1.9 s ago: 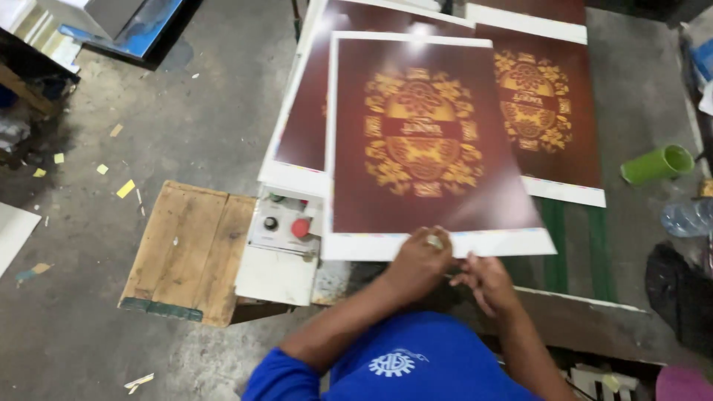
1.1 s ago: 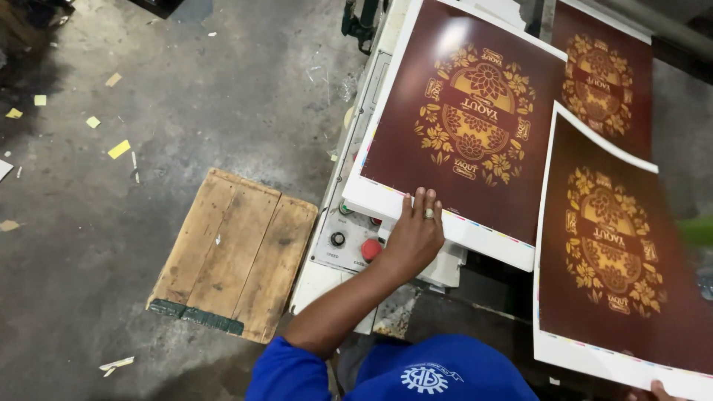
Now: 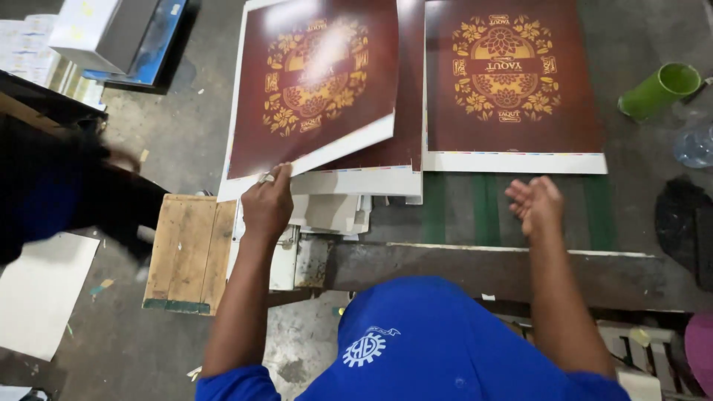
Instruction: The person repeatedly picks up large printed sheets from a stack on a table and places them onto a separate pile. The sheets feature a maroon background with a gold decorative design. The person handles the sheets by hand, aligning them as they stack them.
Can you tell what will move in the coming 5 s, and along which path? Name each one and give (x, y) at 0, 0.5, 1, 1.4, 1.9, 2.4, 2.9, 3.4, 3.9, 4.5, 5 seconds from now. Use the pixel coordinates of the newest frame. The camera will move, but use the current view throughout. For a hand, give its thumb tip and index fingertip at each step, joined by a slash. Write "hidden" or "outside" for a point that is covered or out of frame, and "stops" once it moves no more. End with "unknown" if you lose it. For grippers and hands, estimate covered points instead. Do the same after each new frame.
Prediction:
maroon and gold printed sheet: (316, 76) (356, 114) (510, 119) (536, 121) (552, 62) (552, 62) (552, 62) hidden hidden hidden hidden
maroon and gold printed sheet: (403, 145) (403, 145) (403, 145) (328, 69) (328, 71) (402, 112) (506, 127) (538, 157) (532, 104) (628, 44) (628, 44)
maroon and gold printed sheet: hidden hidden hidden hidden (408, 133) (408, 133) (408, 133) (335, 75) (334, 81) (381, 114) (460, 123)
left hand: (286, 179)/(290, 167) (395, 232)/(395, 208) (316, 185)/(315, 162) (324, 182)/(321, 171) (303, 180)/(306, 166) (430, 239)/(431, 218) (350, 201)/(344, 173) (339, 174)/(342, 173) (340, 191)/(344, 185) (410, 235)/(421, 217) (378, 200)/(364, 162)
right hand: (533, 179)/(531, 176) (468, 210)/(466, 200) (578, 249)/(586, 238) (569, 252)/(575, 243) (548, 208)/(548, 201) (475, 215)/(468, 208) (567, 251)/(571, 241) (583, 280)/(588, 270) (560, 206)/(563, 198) (475, 230)/(468, 210) (551, 233)/(554, 224)

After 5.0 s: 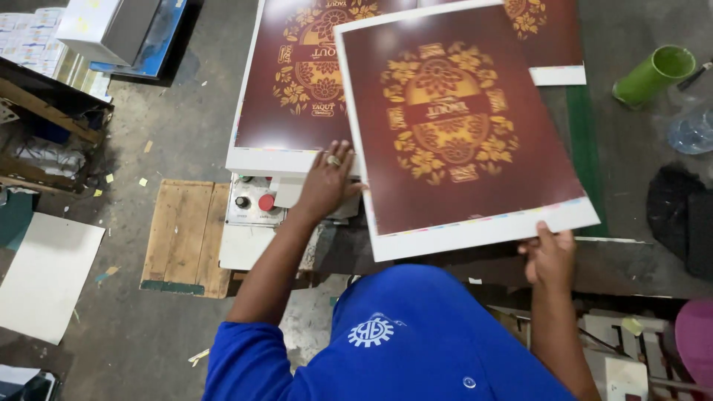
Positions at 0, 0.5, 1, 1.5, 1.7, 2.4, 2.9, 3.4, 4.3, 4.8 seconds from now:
maroon and gold printed sheet: (448, 111) (500, 135) (506, 128) (498, 63) (492, 27) outside outside hidden hidden hidden
maroon and gold printed sheet: (306, 61) (306, 61) (337, 49) (347, 21) (353, 8) (425, 15) (514, 82) (500, 61) outside outside
maroon and gold printed sheet: hidden hidden hidden hidden hidden outside outside (355, 12) (362, 50) (455, 97)
left hand: (365, 188)/(351, 151) (351, 176)/(343, 148) (335, 152)/(331, 155) (338, 177)/(340, 166) (331, 174)/(340, 159) (417, 205)/(423, 184) (355, 189)/(339, 149) (337, 172)/(338, 167) (356, 176)/(365, 161) (386, 204)/(380, 179)
right hand: (541, 222)/(545, 213) (583, 251)/(591, 242) (575, 244)/(580, 237) (560, 164)/(562, 157) (553, 116)/(553, 111) (442, 202)/(437, 193) (569, 218)/(571, 210) (556, 173)/(557, 168) (476, 212)/(472, 198) (528, 216)/(532, 207)

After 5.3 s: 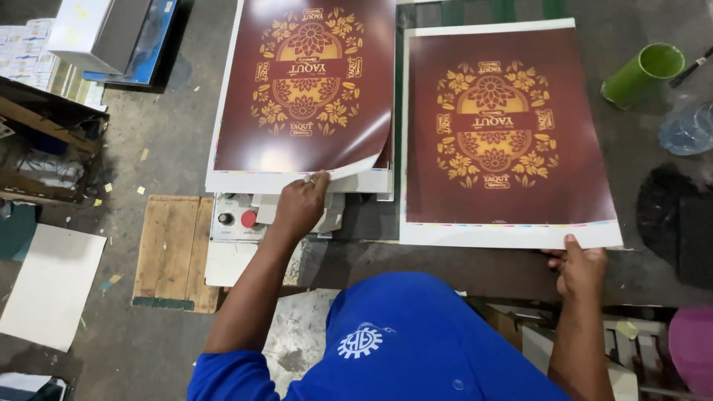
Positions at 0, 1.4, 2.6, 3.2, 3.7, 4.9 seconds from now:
maroon and gold printed sheet: (494, 125) outside outside hidden hidden hidden
maroon and gold printed sheet: (306, 72) (307, 42) (486, 43) outside outside hidden
maroon and gold printed sheet: hidden hidden (303, 58) (303, 57) (349, 76) (471, 25)
maroon and gold printed sheet: hidden hidden hidden (376, 149) (376, 149) (309, 44)
left hand: (320, 188)/(327, 173) (324, 187)/(328, 174) (349, 186)/(328, 147) (323, 169)/(326, 159) (426, 192)/(423, 173) (322, 162)/(322, 157)
right hand: (568, 235)/(570, 229) (528, 46)/(523, 47) (566, 152)/(571, 139) (535, 68)/(529, 70) (445, 181)/(437, 177) (537, 111)/(535, 110)

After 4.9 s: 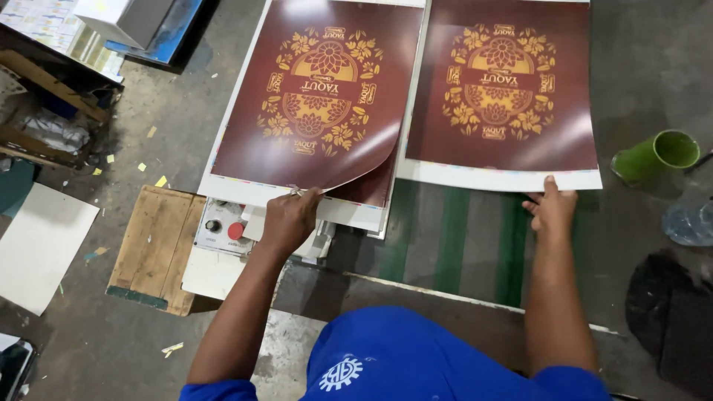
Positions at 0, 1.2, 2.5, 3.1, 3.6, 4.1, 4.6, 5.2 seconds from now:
maroon and gold printed sheet: (321, 89) (509, 200) (507, 37) (521, 10) hidden hidden hidden hidden
maroon and gold printed sheet: (370, 189) (370, 189) (329, 78) (380, 110) (508, 143) (502, 129) (536, 94) (536, 94)
maroon and gold printed sheet: hidden hidden hidden (300, 121) (300, 121) (335, 126) (364, 152) (417, 215)
left hand: (317, 199)/(318, 194) (335, 233)/(332, 205) (334, 224)/(332, 218) (409, 247)/(414, 227) (351, 241)/(331, 196) (331, 222)/(331, 221) (344, 245)/(348, 229) (372, 251)/(370, 229)
right hand: (551, 180)/(549, 177) (569, 316)/(575, 307) (550, 135)/(547, 132) (433, 245)/(425, 228) (553, 261)/(559, 253) (549, 231)/(549, 226) (515, 208)/(513, 198) (518, 280)/(518, 267)

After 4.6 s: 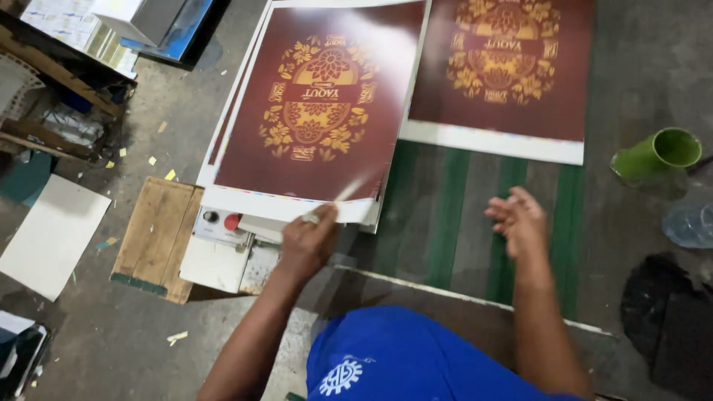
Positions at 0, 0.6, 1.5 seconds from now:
maroon and gold printed sheet: (317, 98) (392, 184) (476, 137)
maroon and gold printed sheet: hidden (266, 116) (293, 107)
left hand: (333, 226)/(337, 210) (362, 235)/(361, 213) (302, 209)/(310, 200)
right hand: (510, 199)/(509, 189) (510, 270)/(510, 257) (555, 237)/(561, 225)

